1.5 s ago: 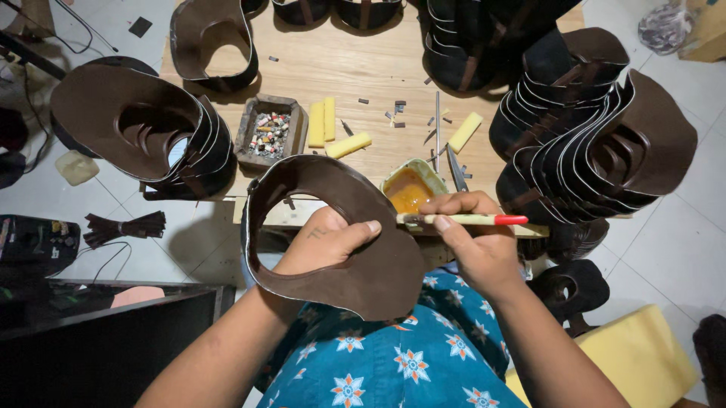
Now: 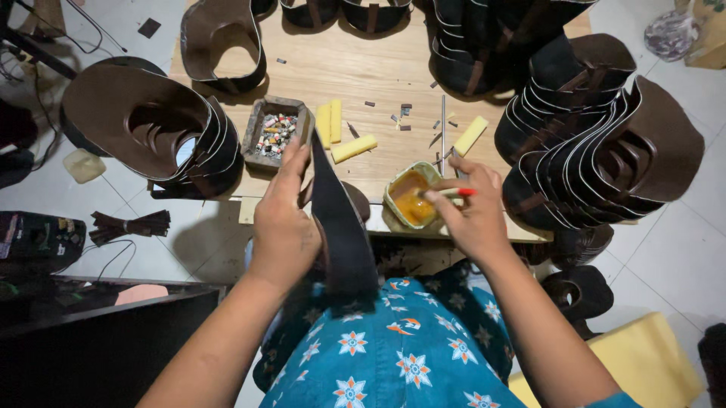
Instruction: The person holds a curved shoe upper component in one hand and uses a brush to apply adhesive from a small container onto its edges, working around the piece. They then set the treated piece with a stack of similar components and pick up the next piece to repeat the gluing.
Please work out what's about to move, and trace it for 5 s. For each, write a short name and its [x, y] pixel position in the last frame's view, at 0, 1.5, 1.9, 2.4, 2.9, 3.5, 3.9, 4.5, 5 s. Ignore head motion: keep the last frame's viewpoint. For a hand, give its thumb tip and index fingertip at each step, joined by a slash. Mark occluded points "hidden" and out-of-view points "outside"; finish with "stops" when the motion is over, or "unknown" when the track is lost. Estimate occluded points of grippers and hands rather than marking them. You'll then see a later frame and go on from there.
black and brown shoe upper: [340, 227] [348, 272] [340, 269] [337, 273] [337, 271] [338, 260] [348, 255] [347, 252] [359, 264]
red-tipped glue brush: [446, 194] [470, 195] [465, 205] [471, 205] [460, 209] [443, 194] [477, 196] [470, 201] [459, 168]
left hand: [322, 196]/[303, 148] [378, 230]/[400, 203] [364, 222]/[387, 196] [368, 227]/[387, 218] [365, 223]/[381, 213] [353, 216]/[362, 205] [371, 222]/[384, 205] [375, 223]/[391, 202] [383, 234]/[400, 211]
right hand: [432, 199]/[440, 185] [447, 196]/[446, 185] [447, 204]/[446, 198] [449, 207]/[449, 198] [440, 211]/[434, 200] [428, 202]/[440, 179] [460, 197]/[453, 189] [450, 197]/[446, 194] [441, 172]/[437, 165]

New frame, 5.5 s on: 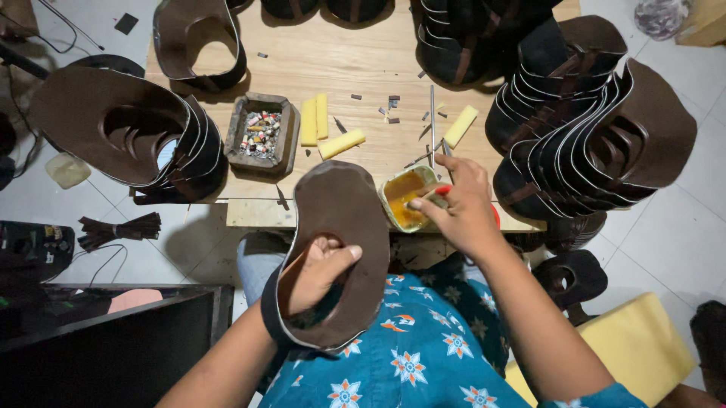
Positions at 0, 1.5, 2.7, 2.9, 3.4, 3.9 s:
black and brown shoe upper: [332, 255] [356, 252] [343, 253] [332, 246] [338, 241] [351, 245]
red-tipped glue brush: [430, 196] [460, 184] [431, 192] [424, 199] [473, 199] [458, 205]
left hand: [355, 251]/[360, 251] [382, 247]/[392, 241] [373, 253]/[381, 240] [353, 238]/[354, 229] [370, 239]/[379, 234] [382, 245]/[391, 228]
right hand: [416, 204]/[428, 182] [447, 186]/[440, 181] [419, 197]/[433, 164] [409, 206]/[429, 162] [457, 200]/[449, 199] [442, 209]/[438, 202]

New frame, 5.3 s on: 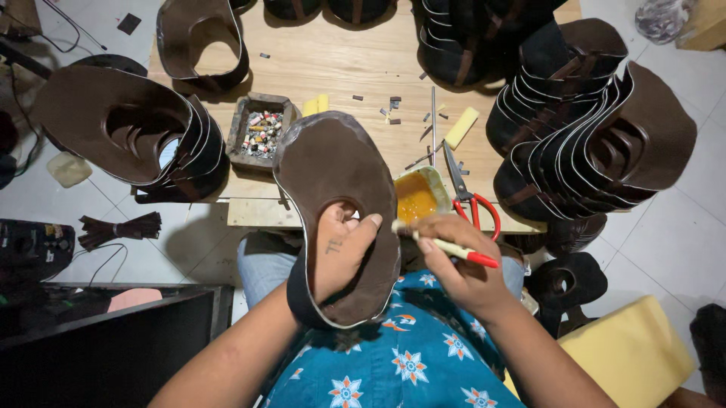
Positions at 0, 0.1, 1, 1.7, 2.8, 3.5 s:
black and brown shoe upper: [338, 215] [340, 217] [326, 227] [350, 228] [332, 209] [305, 187]
red-tipped glue brush: [446, 245] [448, 246] [460, 226] [435, 251] [475, 185] [455, 188]
left hand: [376, 221]/[375, 212] [373, 221]/[373, 205] [362, 227]/[357, 231] [366, 222]/[366, 216] [316, 192]/[321, 174] [344, 172]/[350, 188]
right hand: [428, 247]/[429, 235] [428, 244]/[429, 234] [443, 224]/[436, 213] [414, 255]/[411, 244] [476, 176]/[467, 185] [380, 288]/[389, 196]

